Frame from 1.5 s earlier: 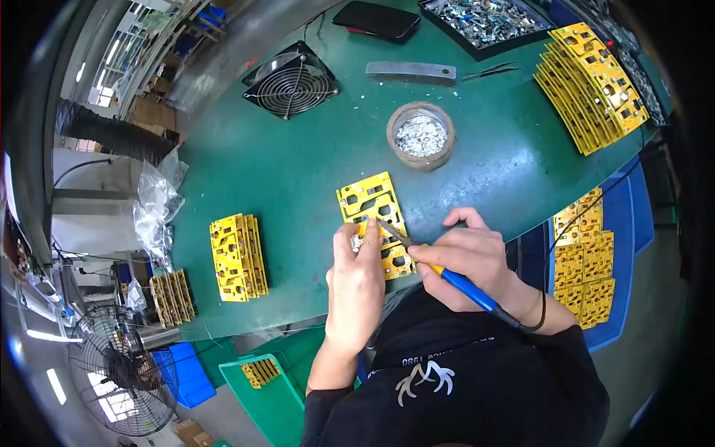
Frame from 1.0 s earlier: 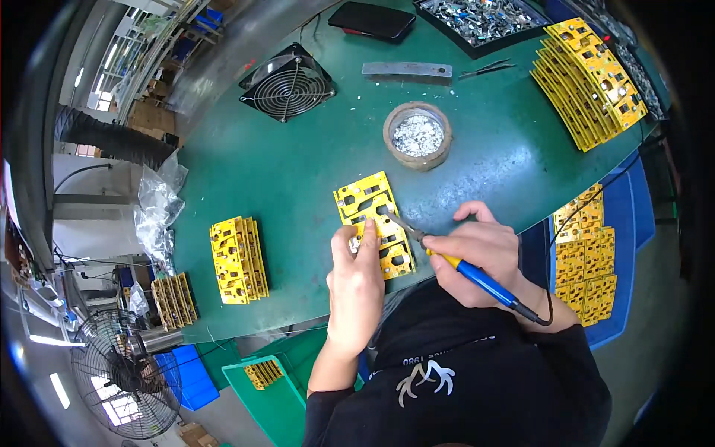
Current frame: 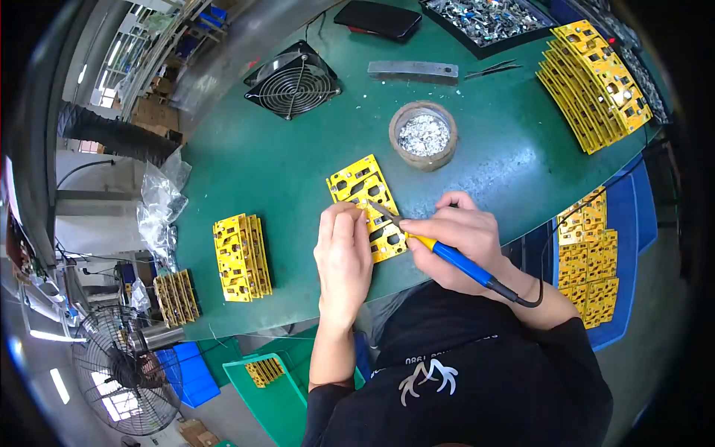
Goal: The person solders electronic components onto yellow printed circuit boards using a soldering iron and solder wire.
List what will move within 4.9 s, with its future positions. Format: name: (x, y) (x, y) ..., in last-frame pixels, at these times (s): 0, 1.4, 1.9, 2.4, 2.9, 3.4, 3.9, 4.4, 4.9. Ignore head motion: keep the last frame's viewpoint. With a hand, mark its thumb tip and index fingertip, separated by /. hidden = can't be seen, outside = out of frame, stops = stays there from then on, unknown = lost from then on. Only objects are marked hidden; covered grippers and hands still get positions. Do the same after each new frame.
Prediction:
blue and yellow soldering iron: (444, 250) (467, 297) (464, 297) (473, 299) (495, 272) (497, 267) (500, 229) (463, 270) (454, 268)
yellow circuit board: (368, 209) (369, 207) (369, 207) (369, 206) (381, 231) (384, 236) (377, 234) stops
thin solder wire: (293, 330) (309, 324) (306, 327) (302, 329) (314, 326) (300, 329) (287, 331) (300, 331) (303, 328)
left hand: (362, 218)/(359, 216) (387, 266)/(385, 257) (380, 268)/(381, 251) (368, 283)/(380, 248) (413, 279)/(415, 261) (362, 219)/(365, 198) (361, 259)/(348, 252) (371, 245)/(368, 242) (378, 243)/(375, 235)
right hand: (416, 242)/(407, 225) (438, 285)/(432, 278) (437, 285)/(431, 280) (444, 286)/(437, 280) (462, 255)/(460, 243) (465, 252)/(464, 235) (472, 214)/(475, 188) (430, 259)/(424, 245) (421, 259)/(416, 245)

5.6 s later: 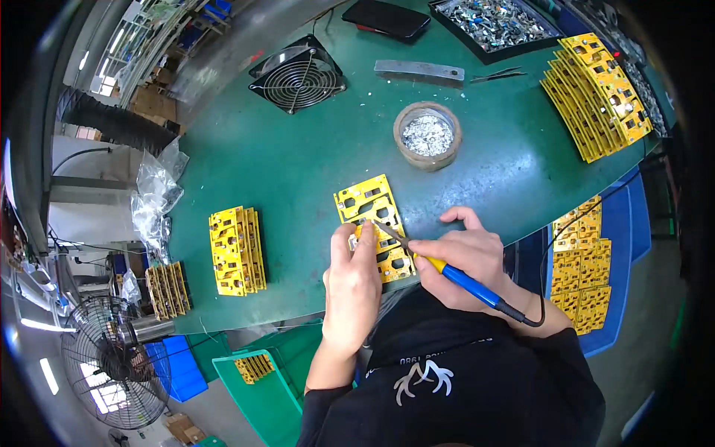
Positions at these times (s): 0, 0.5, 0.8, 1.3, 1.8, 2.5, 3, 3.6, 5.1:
blue and yellow soldering iron: (450, 272) (468, 271) (474, 278) (469, 290) (465, 290) (462, 290) (473, 289) (434, 265) (649, 134)
yellow circuit board: (374, 229) (374, 228) (363, 207) (362, 205) (362, 204) (363, 204) (362, 204) (386, 226) (606, 71)
left hand: (372, 245)/(370, 226) (369, 256)/(367, 221) (360, 228)/(352, 204) (378, 267)/(374, 253) (383, 263)/(378, 254) (365, 273)/(374, 247) (366, 281)/(373, 244) (308, 269)/(302, 258) (232, 276)/(212, 269)
right hand: (423, 260)/(416, 249) (436, 257)/(434, 243) (443, 262)/(439, 252) (436, 277)/(431, 269) (432, 276)/(427, 270) (431, 278)/(426, 272) (439, 275)/(435, 264) (400, 266)/(401, 236) (615, 117)/(643, 85)

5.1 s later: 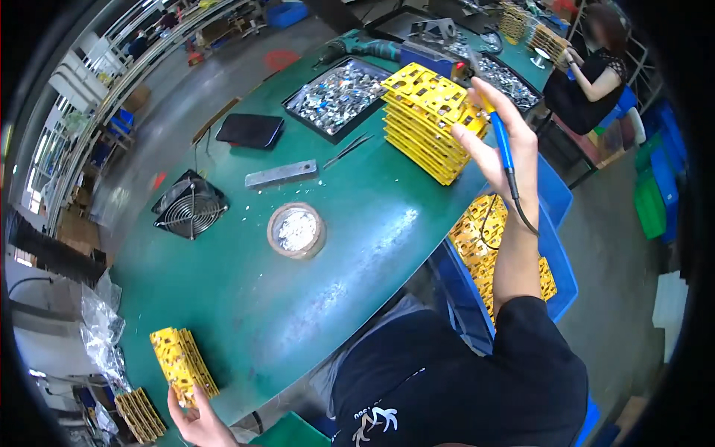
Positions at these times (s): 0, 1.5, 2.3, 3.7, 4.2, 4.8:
blue and yellow soldering iron: (496, 123) (364, 334) (360, 331) (376, 290) (377, 331) (375, 341)
yellow circuit board: (174, 365) (290, 318) (290, 318) (283, 307) (272, 300) (272, 300)
left hand: (189, 387)/(171, 385) (291, 329)/(288, 324) (294, 327)/(285, 315) (288, 334)/(273, 306) (286, 343)/(281, 336) (306, 343)/(298, 337)
right hand: (456, 131)/(477, 82) (339, 334)/(327, 324) (333, 334)/(321, 324) (347, 286)/(337, 268) (347, 330)/(337, 323) (346, 341)/(336, 337)

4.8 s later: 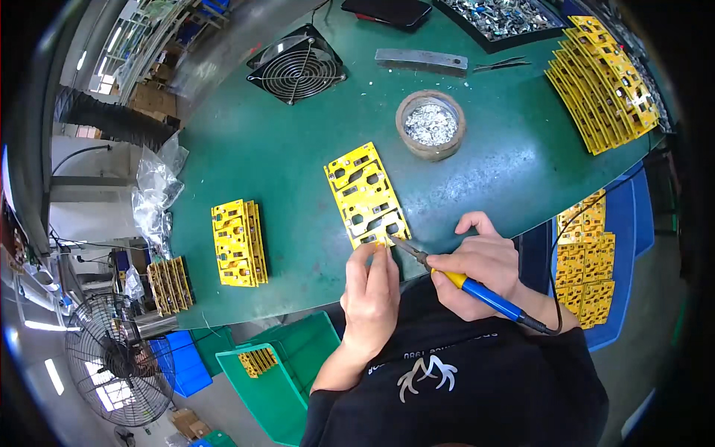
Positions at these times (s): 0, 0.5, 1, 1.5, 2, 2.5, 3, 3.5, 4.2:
blue and yellow soldering iron: (469, 286) (465, 285) (464, 290) (468, 283) (489, 269) (499, 229) (494, 236) (493, 240) (465, 273)
yellow circuit board: (366, 196) (366, 196) (366, 195) (366, 195) (367, 199) (387, 230) (376, 229) (383, 231) (383, 230)
thin solder wire: (306, 316) (304, 316) (299, 319) (299, 319) (300, 319) (284, 332) (271, 335) (287, 328) (306, 319)
left hand: (387, 256)/(381, 247) (385, 255)/(379, 242) (367, 277)/(376, 237) (366, 275)/(375, 237) (371, 275)/(380, 239) (373, 217)/(375, 201) (351, 245)/(335, 235) (364, 255)/(356, 256) (386, 242)/(382, 234)
right hand: (436, 272)/(433, 265) (433, 272)/(429, 265) (435, 277)/(430, 269) (436, 270)/(433, 263) (454, 254)/(450, 244) (469, 210)/(473, 189) (461, 219)/(464, 199) (462, 222)/(463, 202) (431, 262)/(429, 250)

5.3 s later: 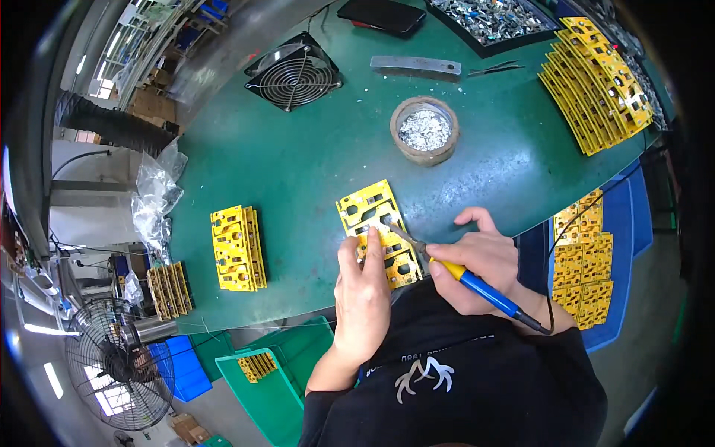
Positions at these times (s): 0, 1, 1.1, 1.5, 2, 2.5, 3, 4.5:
blue and yellow soldering iron: (467, 278) (466, 294) (464, 294) (462, 296) (460, 300) (467, 297) (482, 249) (664, 146)
yellow circuit board: (379, 234) (362, 206) (363, 206) (363, 206) (363, 205) (362, 206) (382, 232) (625, 67)
thin solder wire: (304, 323) (301, 324) (301, 324) (304, 320) (300, 323) (300, 323) (320, 323) hidden
left hand: (379, 257)/(374, 231) (379, 268)/(376, 260) (380, 269)/(376, 259) (382, 266)/(380, 257) (369, 270)/(372, 250) (365, 285)/(371, 248) (419, 281)/(420, 265) (243, 269)/(220, 266)
right hand: (433, 264)/(431, 254) (435, 282)/(430, 274) (432, 281)/(428, 274) unknown

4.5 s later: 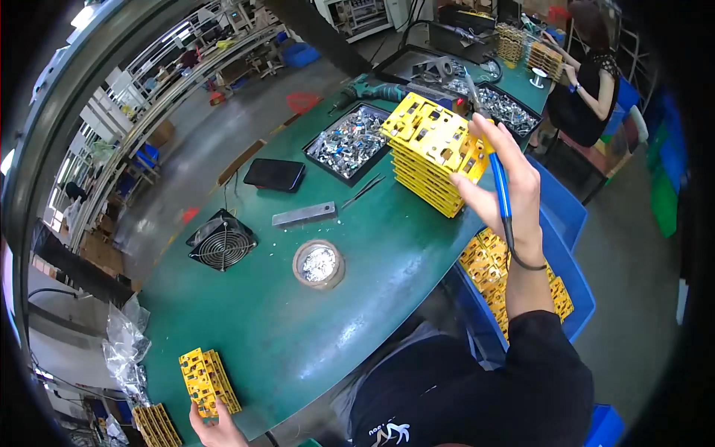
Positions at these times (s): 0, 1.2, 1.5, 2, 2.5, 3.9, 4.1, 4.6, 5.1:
blue and yellow soldering iron: (495, 163) (348, 348) (354, 352) (376, 323) (375, 352) (383, 336) (377, 310) (387, 362) (385, 363)
yellow circuit board: (199, 382) (300, 341) (306, 342) (309, 342) (310, 341) (306, 336) (297, 331) stops
left hand: (219, 401)/(198, 402) (327, 376)/(301, 367) (326, 380)/(311, 373) (306, 356)/(302, 351) (315, 349)/(310, 342) (311, 361)/(297, 334) (301, 349)/(290, 330) (323, 369)/(315, 361) (327, 368)/(321, 363)
right hand: (460, 177)/(475, 118) (340, 358)/(319, 335) (344, 359)/(323, 339) (356, 327)/(345, 306) (354, 356)/(342, 344) (360, 336)/(349, 326) (359, 312)/(349, 295) (364, 362)/(355, 357) (362, 364)/(353, 359)

